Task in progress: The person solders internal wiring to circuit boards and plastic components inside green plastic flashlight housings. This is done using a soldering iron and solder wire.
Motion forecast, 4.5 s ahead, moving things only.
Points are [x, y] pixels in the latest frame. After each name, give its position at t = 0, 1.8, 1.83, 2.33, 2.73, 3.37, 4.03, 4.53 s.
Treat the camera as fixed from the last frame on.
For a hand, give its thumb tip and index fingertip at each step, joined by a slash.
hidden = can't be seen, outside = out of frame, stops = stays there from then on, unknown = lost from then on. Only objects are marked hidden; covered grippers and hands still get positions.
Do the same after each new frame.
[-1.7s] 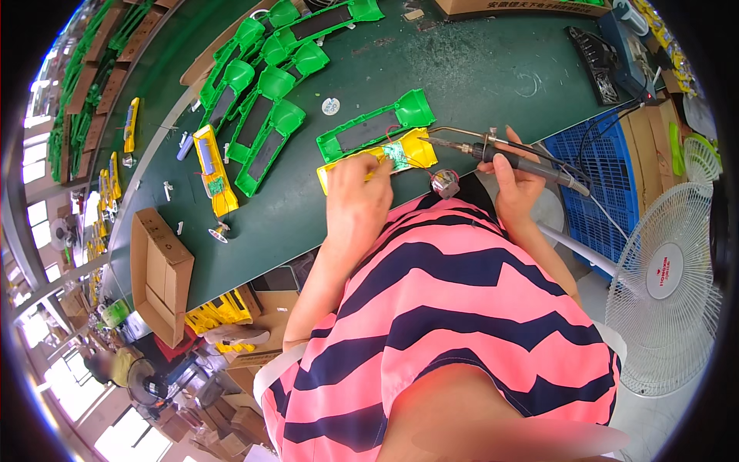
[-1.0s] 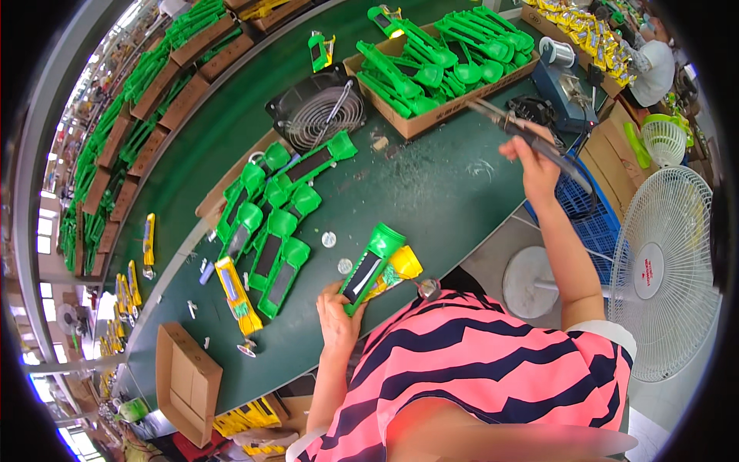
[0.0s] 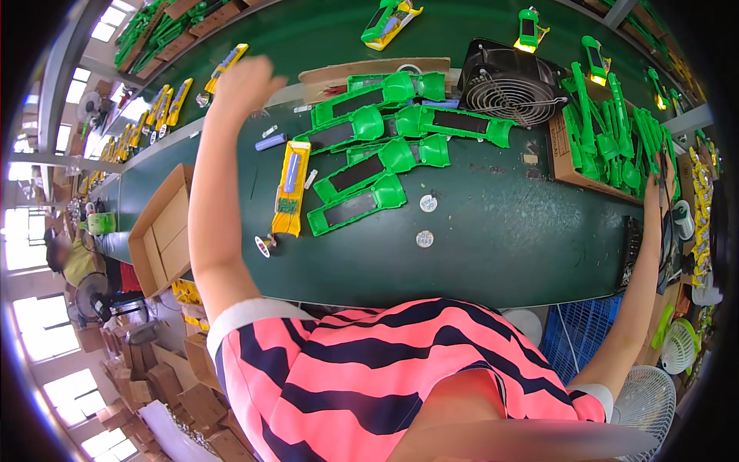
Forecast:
soldering iron: [665, 202] [519, 284] [517, 283] [509, 300] [506, 269] [505, 269] [518, 293] [519, 288]
green flashlight housing half: hidden [490, 239] [488, 241] [461, 265] [454, 258] [453, 258] [467, 266] [465, 265]
yellow flashlight half with circuit board and reflector: [291, 187] [440, 278] [446, 280] [423, 283] stops
left hand: [296, 88]/[268, 97] [455, 276]/[457, 272] [453, 273]/[453, 267] [421, 249]/[422, 247] [423, 252]/[426, 250] [425, 248]/[424, 247] [422, 248]/[424, 247] [419, 247]/[420, 246]
right hand: [657, 173]/[666, 156] [509, 278]/[522, 266] [508, 279]/[521, 267] [490, 295]/[501, 287] [490, 267]/[490, 260] [490, 267]/[488, 260] [498, 297]/[519, 281] [494, 295]/[518, 271]

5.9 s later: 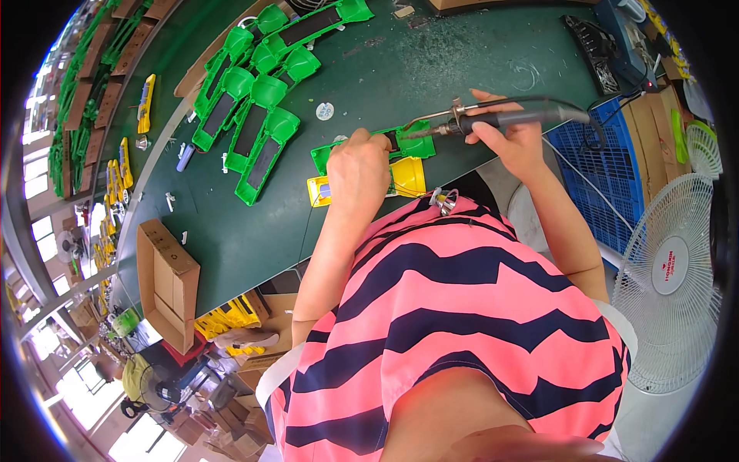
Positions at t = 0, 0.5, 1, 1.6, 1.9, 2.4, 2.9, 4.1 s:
soldering iron: [491, 120] [482, 117] [496, 136] [444, 150] [449, 135] [493, 174] [490, 172] [500, 171]
green flashlight housing half: [387, 143] [390, 143] [387, 142] [369, 139] [367, 132] [371, 126] stops
yellow flashlight half with circuit board and reflector: [390, 180] [390, 180] [390, 180] [370, 175] [376, 164] [382, 162] [381, 163] [375, 167]
left hand: [384, 150]/[387, 147] [384, 147]/[383, 146] [380, 147]/[382, 146] [368, 197]/[362, 194] [387, 171]/[385, 160] [385, 176]/[382, 172] [384, 176]/[382, 173] [344, 206]/[336, 211]
right hand: [470, 133]/[468, 117] [456, 128]/[455, 120] [467, 142]/[468, 124] [427, 184]/[423, 133] [429, 174]/[417, 121] [473, 179]/[474, 166] [464, 177]/[470, 157] [476, 175]/[480, 159]

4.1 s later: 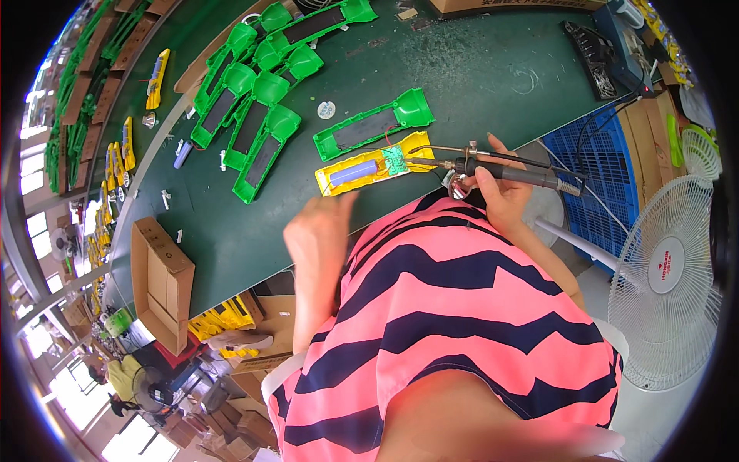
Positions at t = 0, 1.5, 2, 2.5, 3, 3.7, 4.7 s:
soldering iron: [499, 171] [492, 170] [498, 163] [461, 131] [454, 153] [479, 150] [472, 147]
green flashlight housing half: [373, 125] [373, 125] [373, 125] [369, 128] [397, 91] [400, 99] [401, 100]
yellow flashlight half with circuit board and reflector: [376, 165] [377, 163] [377, 162] [376, 164] [367, 126] stops
left hand: [344, 204]/[336, 208] [380, 185]/[390, 172] [382, 184]/[390, 172] [400, 192]/[393, 183] [379, 191]/[355, 173] [366, 189]/[365, 185] [377, 168]/[371, 176]
right hand: [476, 174]/[480, 159] [470, 170]/[472, 160] [484, 165]/[482, 146] [449, 137]/[436, 112] [447, 170]/[430, 141] [453, 167]/[451, 140] [448, 151]/[449, 136]

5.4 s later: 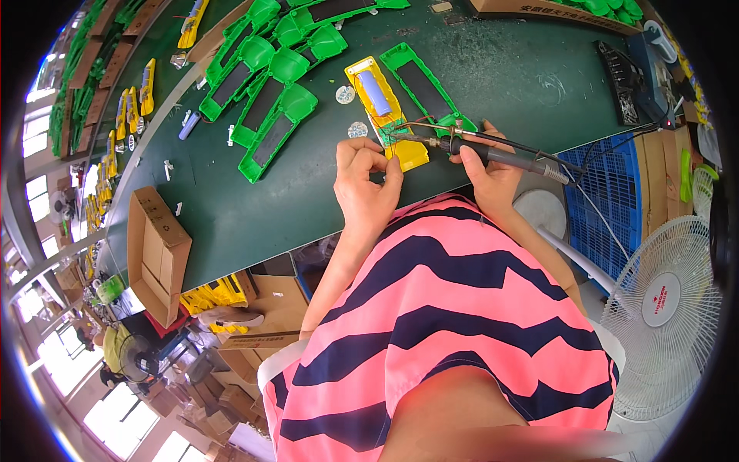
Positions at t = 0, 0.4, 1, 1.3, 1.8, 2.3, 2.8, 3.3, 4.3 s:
soldering iron: [491, 154] [493, 149] [509, 145] [548, 140] [570, 153] [577, 123] [579, 120] [591, 112] [567, 63]
green flashlight housing half: [425, 95] [425, 95] [425, 95] [425, 95] [421, 110] outside outside stops
yellow flashlight half with circuit board and reflector: [385, 114] [385, 114] [385, 114] [385, 114] [406, 120] [330, 28] outside stops
yellow flashlight half with circuit board and reflector: [193, 22] [193, 22] [193, 22] [193, 22] [193, 22] [193, 22] [193, 22] outside [374, 182]
left hand: [393, 163]/[386, 171] [393, 164]/[385, 170] [384, 160]/[372, 154] [348, 105]/[404, 60] [369, 114]/[400, 77] [295, 51]/[256, 25] outside outside [324, 181]/[300, 180]
right hand: [460, 153]/[464, 138] [468, 149]/[472, 134] [493, 143]/[499, 126] [538, 132]/[548, 117] [561, 148]/[567, 137] [570, 118]/[574, 110] [569, 110]/[573, 102] [578, 105]/[587, 91] [527, 57]/[544, 18]

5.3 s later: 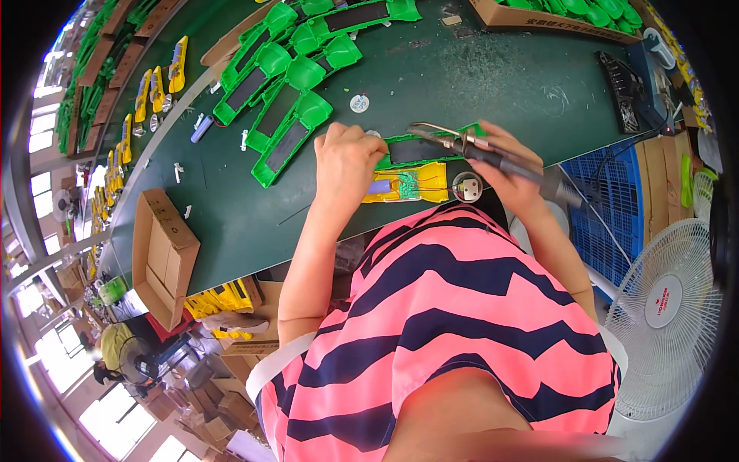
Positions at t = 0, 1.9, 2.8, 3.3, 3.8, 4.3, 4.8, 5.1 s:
soldering iron: [494, 158] [506, 147] [503, 141] [494, 150] [498, 114] [496, 115] [517, 153] [471, 166]
green flashlight housing half: [425, 148] [434, 147] [430, 145] [412, 143] stops
left hand: [380, 153]/[381, 151] [376, 157]/[379, 156] [417, 188]/[424, 177] [407, 151]/[408, 149] stops
right hand: [473, 164]/[475, 143] [480, 167]/[487, 126] [479, 163]/[489, 120] [464, 160]/[467, 126] [480, 122]/[474, 113] [475, 125]/[471, 116] [486, 158]/[493, 132] [440, 190]/[454, 141]

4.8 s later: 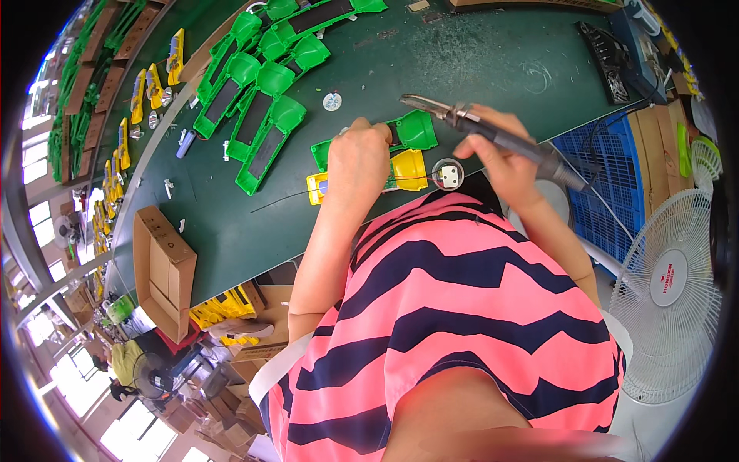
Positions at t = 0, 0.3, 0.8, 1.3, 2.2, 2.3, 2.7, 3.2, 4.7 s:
soldering iron: [499, 136] [453, 154] [481, 92] [476, 98] [504, 131] [495, 117] [473, 90] [467, 89] [436, 155]
right hand: [467, 144]/[472, 117] [424, 182]/[432, 130] [456, 110]/[452, 98] [448, 116]/[448, 105] [473, 134]/[473, 115] [477, 121]/[475, 107] [449, 107]/[447, 97] [445, 105]/[441, 97] [418, 188]/[416, 132]

